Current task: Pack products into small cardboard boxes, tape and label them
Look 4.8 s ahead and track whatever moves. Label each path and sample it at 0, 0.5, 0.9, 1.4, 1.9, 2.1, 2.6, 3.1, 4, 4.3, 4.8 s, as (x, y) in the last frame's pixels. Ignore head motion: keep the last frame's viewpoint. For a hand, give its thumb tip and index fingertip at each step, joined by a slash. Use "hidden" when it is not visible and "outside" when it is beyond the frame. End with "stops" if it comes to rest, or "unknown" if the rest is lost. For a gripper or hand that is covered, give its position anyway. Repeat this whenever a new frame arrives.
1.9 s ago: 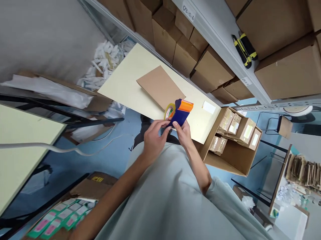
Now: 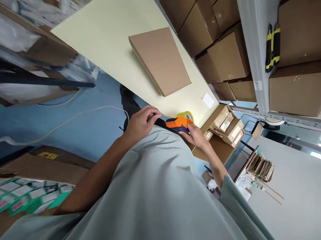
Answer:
orange and blue tape dispenser: (181, 123) (180, 120) (179, 115) (180, 117) (182, 121) (181, 123) (171, 112) (192, 101) (172, 105) (164, 108) (192, 98)
small flat cardboard box: (160, 61) (160, 61) (160, 61) (160, 61) (168, 66) (169, 64) (163, 48) (169, 61) (171, 68) (170, 74) (171, 76)
left hand: (159, 115)/(159, 116) (144, 99)/(144, 100) (150, 88)/(148, 91) (155, 84)/(151, 83) (179, 88)/(173, 88) (181, 86)/(175, 86) (163, 71)/(156, 69) (164, 76)/(155, 73) (186, 78)/(182, 65) (178, 89)/(178, 74) (177, 94)/(179, 81)
right hand: (178, 133)/(184, 133) (177, 126)/(183, 126) (173, 120)/(179, 120) (174, 121)/(178, 121) (175, 124)/(178, 124) (175, 125)/(178, 125) (167, 117)/(169, 115) (189, 107)/(191, 104) (174, 111)/(170, 106) (165, 114)/(159, 109) (193, 104)/(191, 102)

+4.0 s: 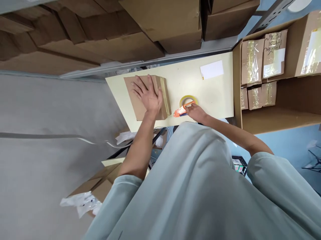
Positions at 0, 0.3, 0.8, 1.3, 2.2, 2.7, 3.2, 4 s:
orange and blue tape dispenser: (186, 107) (182, 115) (194, 82) (186, 90) (205, 100) (192, 90) (193, 78) hidden
small flat cardboard box: (146, 97) (150, 102) (151, 104) (149, 106) (153, 110) (155, 108) (154, 105) (158, 107)
left hand: (162, 86)/(151, 77) (169, 100)/(159, 87) (171, 105)/(164, 92) (161, 92)/(146, 83) (173, 115)/(173, 103) (176, 121)/(179, 108) (178, 119)/(181, 107) unknown
right hand: (190, 111)/(186, 108) (187, 120)/(181, 119) (199, 87)/(198, 85) (190, 95)/(187, 92) (207, 104)/(203, 102) (195, 99)/(192, 94) (188, 90)/(189, 87) outside

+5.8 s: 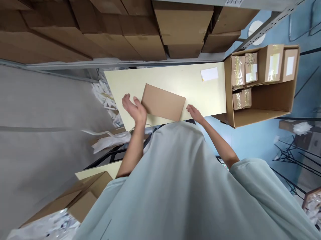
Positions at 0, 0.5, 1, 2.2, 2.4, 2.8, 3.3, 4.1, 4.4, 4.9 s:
small flat cardboard box: (164, 103) (165, 102) (171, 102) (175, 91) stops
white adhesive label: (209, 74) (209, 74) (209, 74) (209, 74) (209, 74) (209, 74) (209, 72) (222, 68) (222, 69) (221, 73)
left hand: (143, 95)/(137, 91) (138, 103)/(147, 102) unknown
right hand: (185, 107)/(186, 104) (180, 111)/(180, 105) (188, 100)/(188, 97) (198, 80)/(196, 81) (210, 73)/(210, 72) (198, 82)/(197, 80) (209, 71)/(205, 72) (228, 67)/(225, 71) (229, 69)/(225, 74) (228, 75)/(224, 79)

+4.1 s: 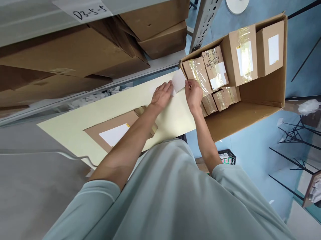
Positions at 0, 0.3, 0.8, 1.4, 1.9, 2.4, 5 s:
white adhesive label: (178, 81) (179, 82) (181, 85) (184, 85) (174, 95) (134, 156) outside
left hand: (171, 96)/(173, 84) (169, 94)/(173, 86) (171, 94)/(173, 85) (173, 95)/(173, 85) (163, 93)/(172, 95) (117, 162)/(125, 160) outside
right hand: (184, 79)/(184, 81) (187, 80)/(187, 85) (190, 87)/(188, 90) (194, 87)/(192, 90) (172, 109)/(174, 109) (133, 150)/(138, 145) outside

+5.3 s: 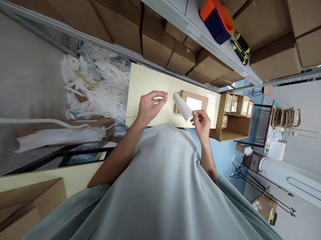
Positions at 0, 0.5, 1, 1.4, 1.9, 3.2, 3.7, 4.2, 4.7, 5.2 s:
white adhesive label: (183, 106) (203, 112) (212, 113) (208, 116) (208, 111) (199, 109) (194, 104) (192, 104) stops
left hand: (166, 98)/(164, 100) (200, 121)/(197, 119) (207, 116)/(204, 118) (208, 118)/(203, 119) (206, 115)/(200, 116) (192, 111)/(188, 111) (189, 102)/(182, 105) (190, 102)/(182, 106) (186, 104)/(182, 106) (190, 105)/(184, 100)
right hand: (193, 111)/(193, 115) (207, 115)/(204, 118) (218, 115)/(211, 117) (213, 113)/(211, 115) (211, 112)/(209, 114) (206, 111)/(205, 113) (201, 105)/(200, 107) (199, 106)/(198, 107) (199, 106)/(196, 107) (195, 106)/(195, 103)

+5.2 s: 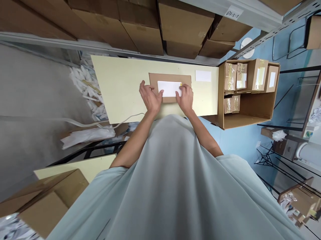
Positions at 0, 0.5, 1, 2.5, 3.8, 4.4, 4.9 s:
small flat cardboard box: (171, 88) (171, 88) (171, 88) (172, 89) (201, 113) (253, 112) (259, 106)
left hand: (165, 90)/(158, 85) (172, 91)/(167, 80) (168, 89)/(160, 77) unknown
right hand: (174, 90)/(176, 86) (174, 90)/(178, 81) (177, 90)/(180, 82) (186, 100)/(188, 93) (212, 122)/(212, 118) (253, 123)/(249, 121) (257, 113)/(253, 114)

